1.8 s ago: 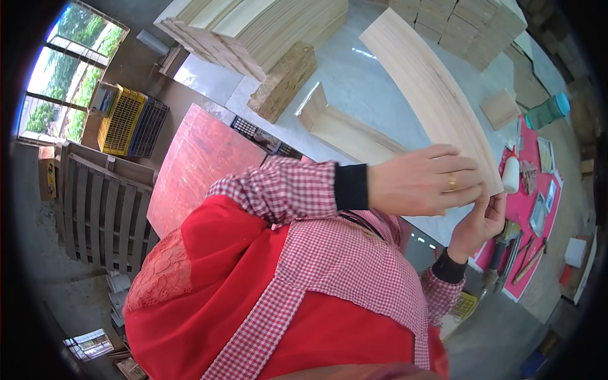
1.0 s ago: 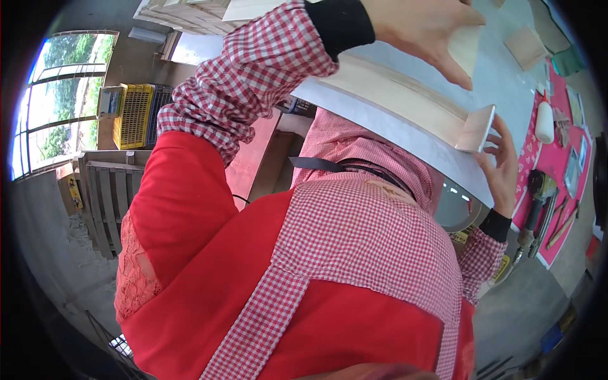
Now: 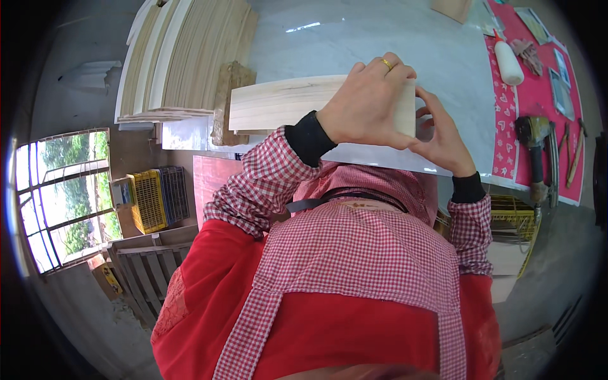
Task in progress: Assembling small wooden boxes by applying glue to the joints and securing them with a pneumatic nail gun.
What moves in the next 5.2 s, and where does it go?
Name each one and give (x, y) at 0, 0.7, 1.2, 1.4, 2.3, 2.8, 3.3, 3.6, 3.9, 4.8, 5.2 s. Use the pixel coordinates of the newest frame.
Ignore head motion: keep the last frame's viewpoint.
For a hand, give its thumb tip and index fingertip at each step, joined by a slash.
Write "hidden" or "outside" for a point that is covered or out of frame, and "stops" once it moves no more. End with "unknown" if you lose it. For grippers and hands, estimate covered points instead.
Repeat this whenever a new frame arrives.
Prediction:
long light wooden plank: (318, 100) (320, 101) (320, 102) (321, 102) (322, 97) (321, 94) (315, 98) (315, 94) (318, 89) (323, 88) (324, 87)
U-shaped wooden box frame: (271, 132) hidden hidden hidden hidden hidden hidden (357, 134) (360, 133) (284, 128) (286, 127)
yellow and black pneumatic nail gun: (536, 142) (536, 142) (536, 142) (536, 142) (536, 142) (536, 142) (536, 142) (537, 136) (544, 124) (497, 126) (497, 124)
left hand: (408, 137)/(411, 76) (406, 139)/(410, 78) (407, 139)/(409, 79) (406, 138)/(408, 77) (400, 132)/(404, 73) (398, 130)/(402, 72) (402, 129)/(404, 71) (409, 128)/(411, 72) (414, 126)/(413, 71) stops
right hand: (405, 142)/(414, 88) (404, 144)/(411, 87) (402, 143)/(412, 89) (402, 142)/(411, 88) (388, 156)/(414, 90) (392, 183)/(411, 128) (452, 154)/(458, 136) (533, 149)/(545, 143) (541, 144)/(552, 134) (496, 164)/(502, 122) (497, 164)/(499, 122)

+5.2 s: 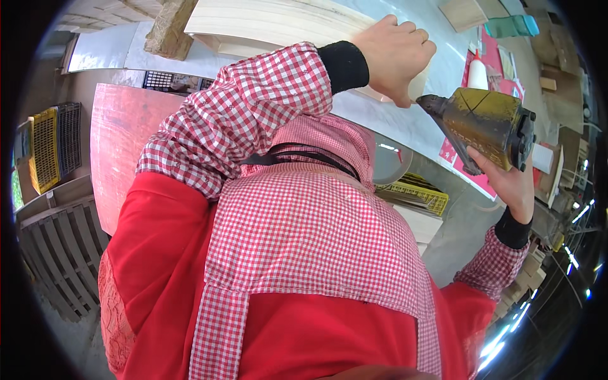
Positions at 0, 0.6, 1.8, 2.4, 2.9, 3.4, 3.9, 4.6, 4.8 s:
long light wooden plank: (312, 21) (299, 31) (314, 32) (388, 63) (410, 73) (413, 76) (406, 76) (411, 77) (412, 77)
U-shaped wooden box frame: (255, 48) (253, 62) (318, 70) (364, 92) (378, 92) (382, 95) (377, 95) (384, 96) (385, 97)
yellow and black pneumatic nail gun: (485, 125) (496, 103) (509, 127) (515, 110) (472, 41) (449, 19) (454, 20) stops
left hand: (401, 93)/(421, 51) (399, 110)/(405, 58) (305, 76)/(298, 46) (319, 93)/(317, 65) (347, 10)/(357, 25) (364, 18)/(351, 28) (341, 63)/(355, 18) (347, 76)/(358, 16) (347, 76)/(360, 15)
right hand: (473, 153)/(483, 124) (482, 127)/(495, 98) (499, 145)/(503, 134) (508, 134)/(520, 120) (470, 86)/(484, 49) (448, 63)/(456, 29) (454, 67)/(460, 34) (454, 65)/(457, 31) (455, 65)/(459, 28)

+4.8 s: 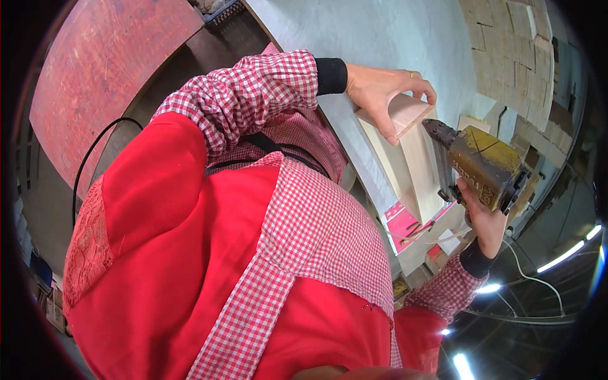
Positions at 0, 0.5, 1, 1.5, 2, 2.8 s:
yellow and black pneumatic nail gun: (483, 165) (489, 155) (488, 162) (466, 180) (480, 207) (435, 249)
left hand: (390, 142)/(430, 104) (388, 144)/(428, 105) (387, 138)/(427, 99) (379, 137)/(417, 91) (382, 125)/(416, 84) (404, 255)/(400, 247)
right hand: (457, 187)/(476, 167) (471, 170)/(481, 158) (465, 182)/(478, 168) (442, 204)/(458, 187) (460, 220)/(471, 212) (419, 252)/(415, 251)

